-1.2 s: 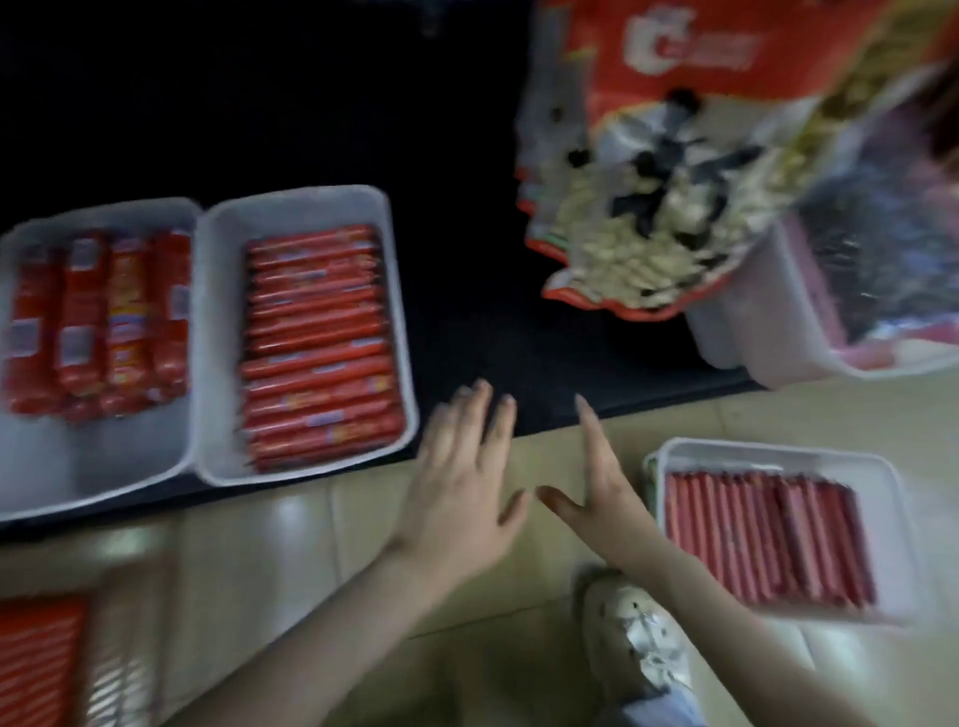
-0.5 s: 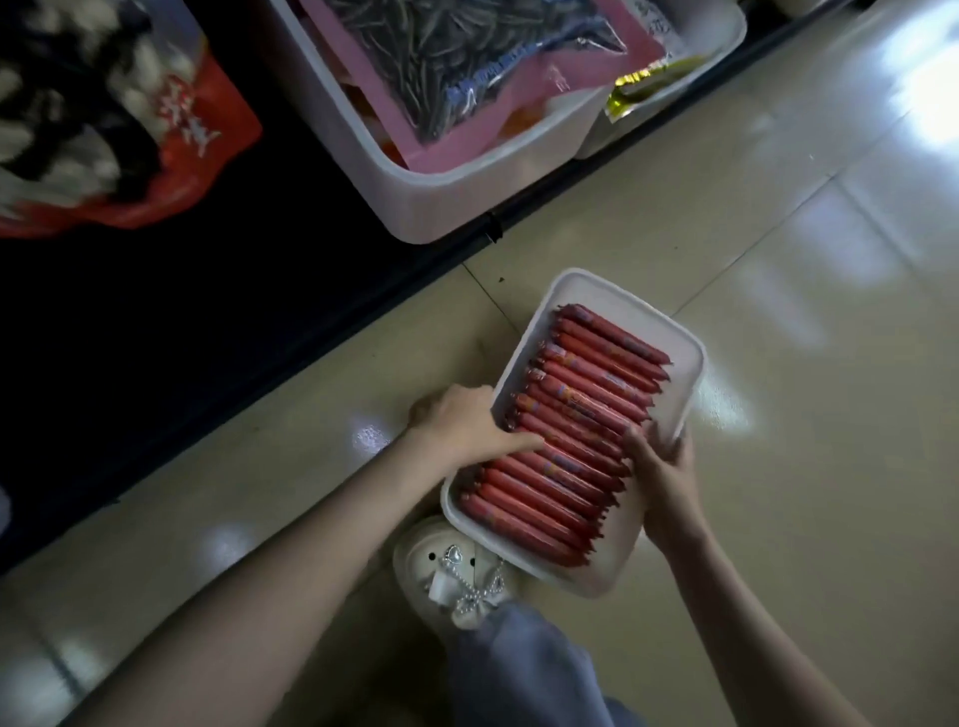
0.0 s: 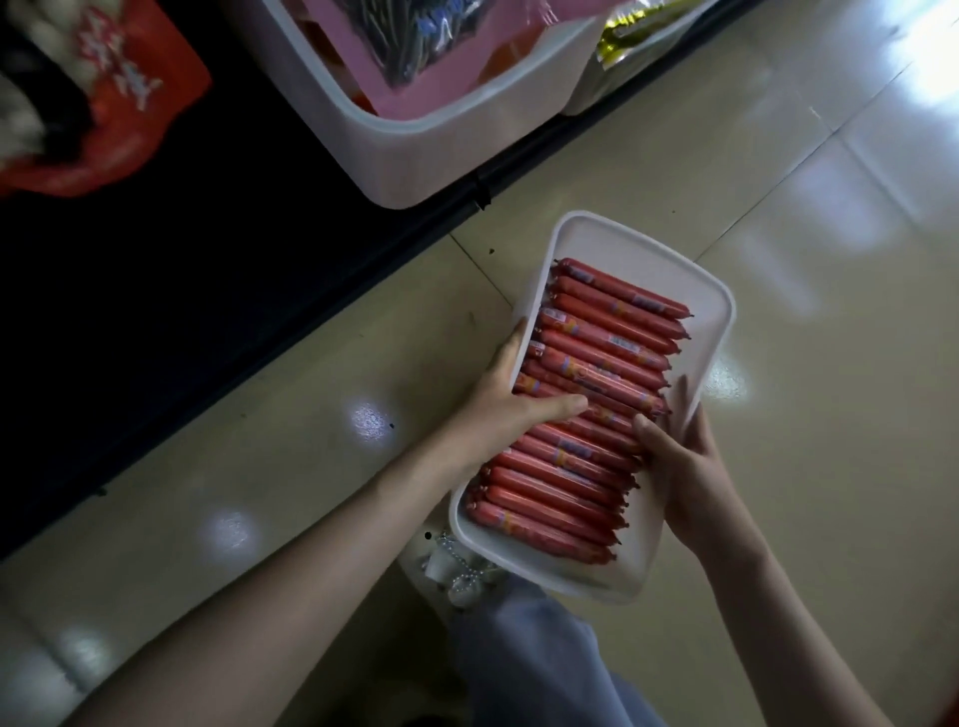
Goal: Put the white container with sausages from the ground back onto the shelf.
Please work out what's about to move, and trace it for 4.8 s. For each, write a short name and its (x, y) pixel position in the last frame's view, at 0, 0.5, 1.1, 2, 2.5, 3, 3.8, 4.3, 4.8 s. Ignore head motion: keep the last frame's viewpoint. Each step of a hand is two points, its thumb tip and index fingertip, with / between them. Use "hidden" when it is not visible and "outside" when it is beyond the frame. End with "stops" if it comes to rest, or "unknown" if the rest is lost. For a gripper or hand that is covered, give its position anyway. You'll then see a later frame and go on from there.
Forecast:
white container of thin red sausages: (587, 408) (284, 559) (4, 404) outside outside outside outside stops
left hand: (590, 405)/(545, 326) (303, 545)/(237, 439) (8, 377)/outside (131, 481)/outside outside outside outside outside outside
right hand: (626, 426)/(641, 374) (397, 497)/(411, 382) (100, 334)/(123, 216) (249, 372)/(115, 320) (135, 407)/outside (149, 359)/outside outside outside outside

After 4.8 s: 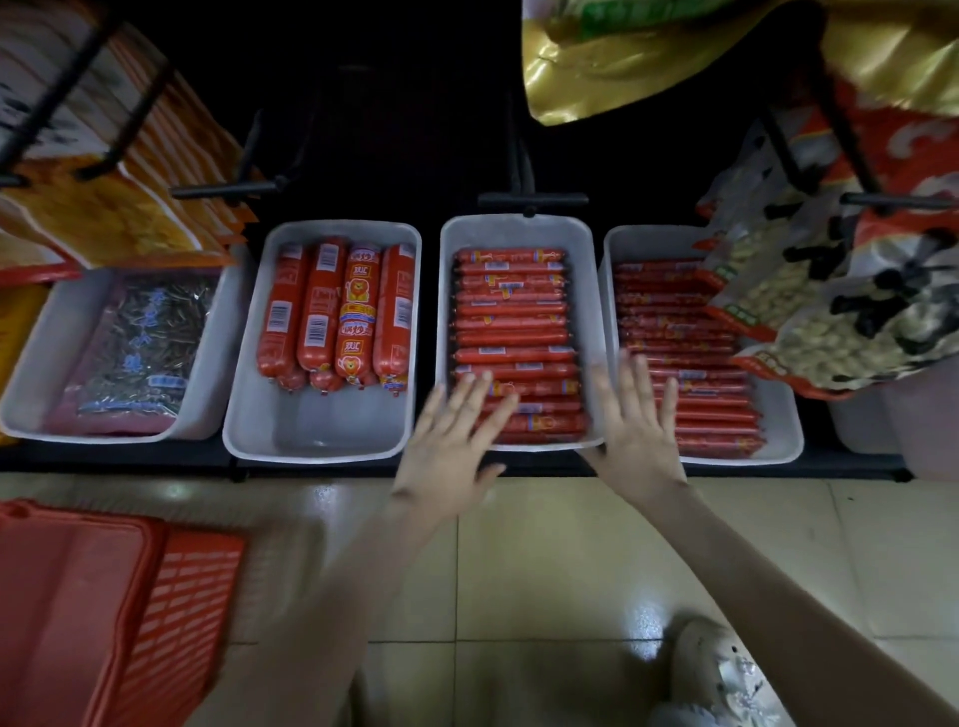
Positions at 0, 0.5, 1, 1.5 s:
left hand: (493, 474)/(502, 396) (454, 493)/(496, 428) (487, 452)/(514, 396) (418, 439)/(389, 386)
right hand: (576, 448)/(596, 357) (628, 451)/(624, 404) (618, 434)/(626, 376) (522, 441)/(481, 395)

